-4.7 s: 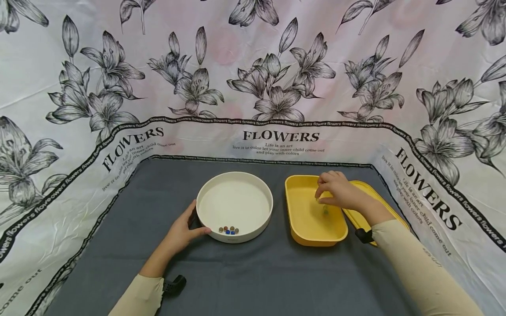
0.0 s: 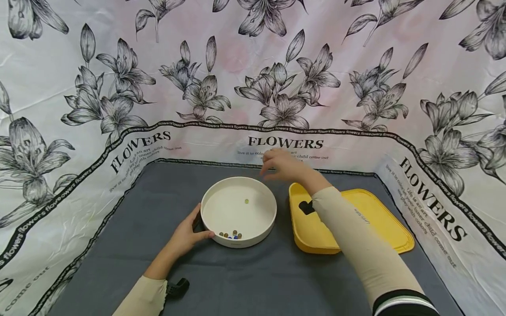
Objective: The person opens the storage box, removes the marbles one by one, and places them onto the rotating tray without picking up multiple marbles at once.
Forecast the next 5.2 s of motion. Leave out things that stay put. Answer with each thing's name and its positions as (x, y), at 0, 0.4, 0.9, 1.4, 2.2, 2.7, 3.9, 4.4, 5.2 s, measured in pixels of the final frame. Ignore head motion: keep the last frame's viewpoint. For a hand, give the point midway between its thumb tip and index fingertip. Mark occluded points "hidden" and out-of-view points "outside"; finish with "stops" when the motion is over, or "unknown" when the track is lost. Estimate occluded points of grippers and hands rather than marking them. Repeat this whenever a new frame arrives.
green glass marble: (330, 219) (330, 219) (330, 219) (330, 219) hidden hidden (321, 200) (316, 193) (305, 185)
right hand: (266, 177) (298, 179) (318, 195) (327, 208) (331, 217) (330, 217) (322, 201) (318, 195) (306, 186)

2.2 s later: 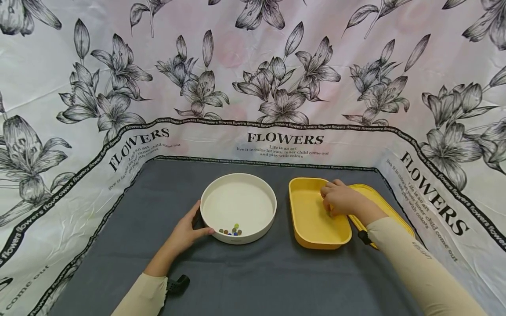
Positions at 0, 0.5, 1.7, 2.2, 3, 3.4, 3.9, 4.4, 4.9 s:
green glass marble: hidden hidden (321, 196) (316, 189) (305, 181) (293, 180) (282, 178) (272, 179) (257, 178)
right hand: (332, 213) (331, 212) (322, 197) (319, 191) (306, 182) (297, 179) (286, 178) (276, 179) (262, 180)

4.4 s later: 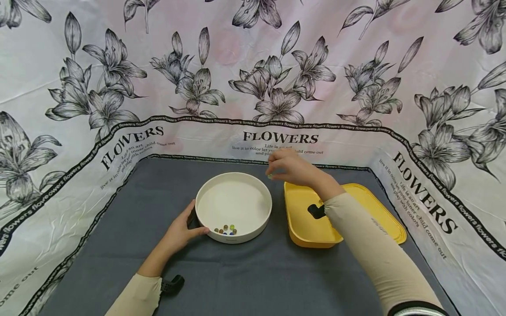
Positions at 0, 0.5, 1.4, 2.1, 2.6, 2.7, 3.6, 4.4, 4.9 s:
green glass marble: (270, 176) (256, 176) (237, 184) (229, 227) stops
right hand: (272, 177) (258, 178) (241, 184) (254, 179) (287, 175) (293, 177) (320, 201) (324, 206) (322, 200)

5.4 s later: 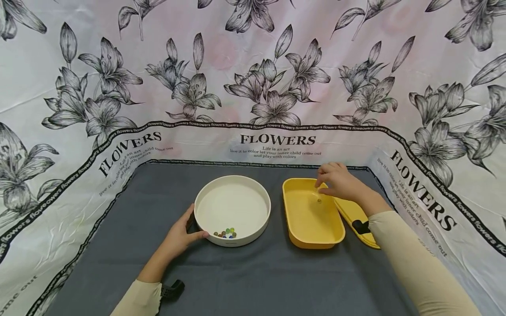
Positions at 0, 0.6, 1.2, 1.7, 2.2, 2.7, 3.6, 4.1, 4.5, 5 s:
yellow glass marble: (319, 189) (314, 183) (302, 180) (290, 180) (271, 180) (250, 174) (230, 181) (229, 185) (233, 214) (233, 214)
right hand: (320, 191) (315, 184) (304, 179) (293, 176) (279, 176) (264, 174) (241, 180) (238, 185) (241, 185) (272, 174)

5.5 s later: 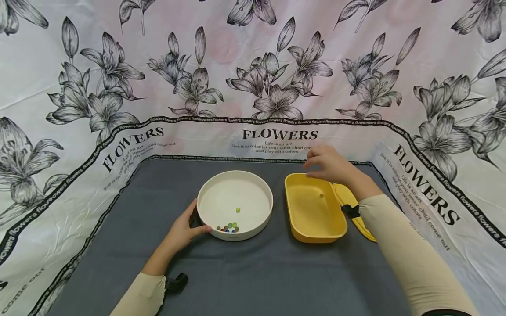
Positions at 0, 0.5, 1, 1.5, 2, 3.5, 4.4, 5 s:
grayish glass marble: (322, 196) (322, 196) (322, 196) hidden hidden (321, 182) (302, 178) (290, 178)
right hand: (308, 173) (321, 185) (321, 191) (321, 193) (322, 194) (323, 183) (304, 179) (293, 179)

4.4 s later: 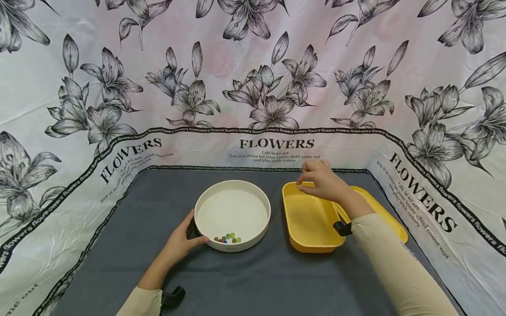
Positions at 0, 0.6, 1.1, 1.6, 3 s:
grayish glass marble: (299, 187) (287, 187) (276, 187) (265, 186) (244, 188)
right hand: (301, 188) (290, 188) (280, 188) (268, 186) (248, 188)

